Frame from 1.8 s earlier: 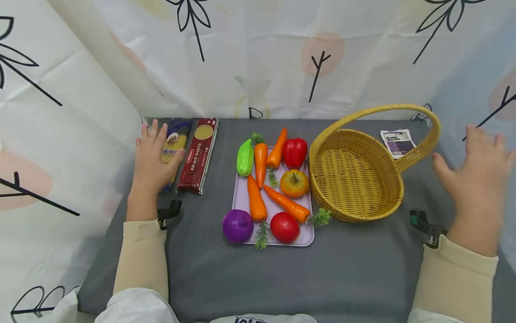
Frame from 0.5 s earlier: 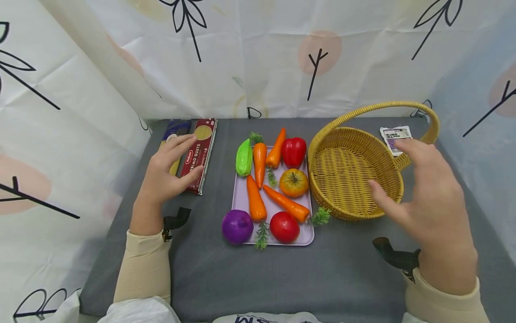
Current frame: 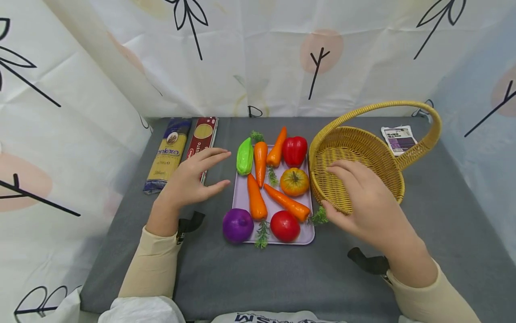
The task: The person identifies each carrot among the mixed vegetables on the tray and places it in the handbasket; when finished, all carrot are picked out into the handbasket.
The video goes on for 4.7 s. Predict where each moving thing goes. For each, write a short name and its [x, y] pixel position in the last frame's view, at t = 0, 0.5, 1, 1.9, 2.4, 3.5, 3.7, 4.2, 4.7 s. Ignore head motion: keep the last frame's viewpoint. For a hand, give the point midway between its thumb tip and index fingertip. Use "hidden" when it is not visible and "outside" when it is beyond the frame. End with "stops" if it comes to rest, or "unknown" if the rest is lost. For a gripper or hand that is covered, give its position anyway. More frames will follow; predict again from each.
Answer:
orange toy carrot: [289, 204] [289, 204] [289, 203] [283, 196] [299, 179] [397, 152] [405, 150] [384, 146] [373, 156]
left hand: [228, 170] [233, 178] [232, 183] stops
right hand: [327, 185] [301, 203] [301, 212] [300, 209] [318, 193] [415, 174] [421, 174] [395, 169] [380, 179]

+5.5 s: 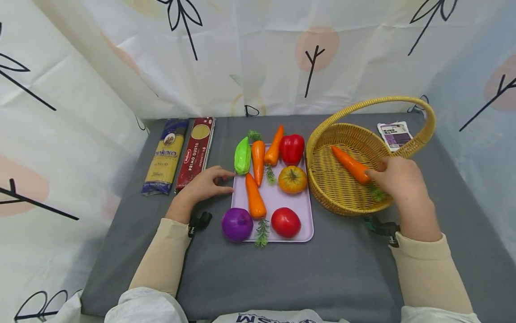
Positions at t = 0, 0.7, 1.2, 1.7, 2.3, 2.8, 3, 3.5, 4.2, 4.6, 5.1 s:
orange toy carrot: [255, 197] [255, 197] [255, 197] [255, 197] [254, 197] [253, 196] [252, 196] [257, 183] [308, 163] [348, 154] [383, 152]
right hand: [372, 174] [370, 155] [313, 168] [261, 188] [254, 204] [253, 204] [252, 196] [261, 189] [317, 173] [358, 166] [394, 162]

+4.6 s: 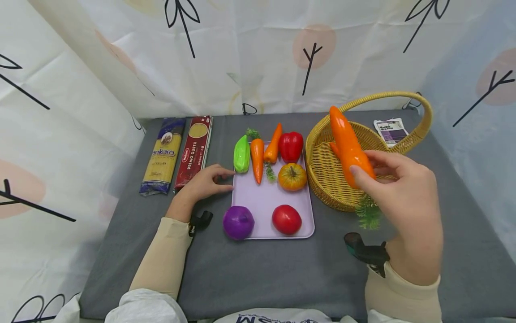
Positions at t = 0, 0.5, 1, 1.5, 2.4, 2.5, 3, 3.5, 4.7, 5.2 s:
orange toy carrot: [351, 149] [384, 147] [375, 147] [347, 164] stops
right hand: [359, 161] [394, 157] [381, 154] [353, 168] [361, 162] [364, 158] [373, 142] [333, 143] [253, 164] [255, 161]

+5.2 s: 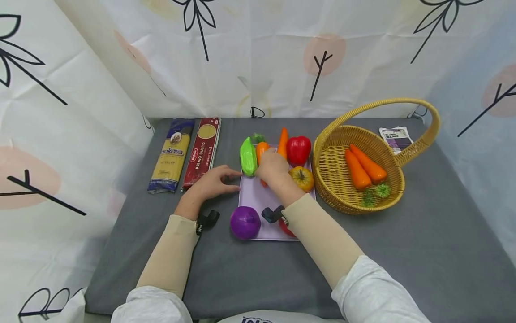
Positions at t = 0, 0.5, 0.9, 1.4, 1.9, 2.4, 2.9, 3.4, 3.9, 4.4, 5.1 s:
orange toy carrot: [263, 158] [262, 148] [272, 139] [318, 141] [365, 143] [383, 150] [369, 155] [350, 162] [349, 165] [340, 173] [340, 173]
right hand: [263, 163] [265, 162] [276, 158] [325, 156] [372, 160] [388, 165] [372, 166] [351, 175] [350, 178] [358, 156] [334, 143]

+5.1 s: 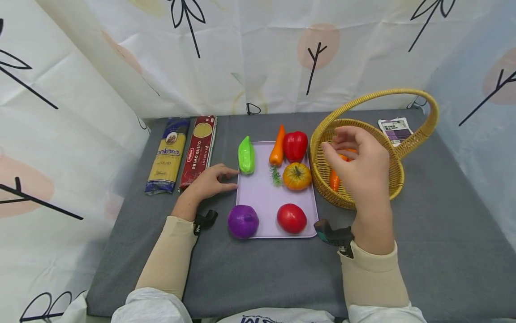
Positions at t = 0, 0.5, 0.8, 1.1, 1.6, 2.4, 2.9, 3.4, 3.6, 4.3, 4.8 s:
orange toy carrot: [278, 147] [278, 147] [278, 147] [278, 144] [265, 150] [262, 150] [265, 138] [308, 140] [337, 139] [386, 149] [349, 155]
right hand: [329, 139] [270, 144] [262, 151] [259, 159] [256, 162] [263, 159] [266, 147] [313, 153] [341, 155] [391, 160] [353, 162]

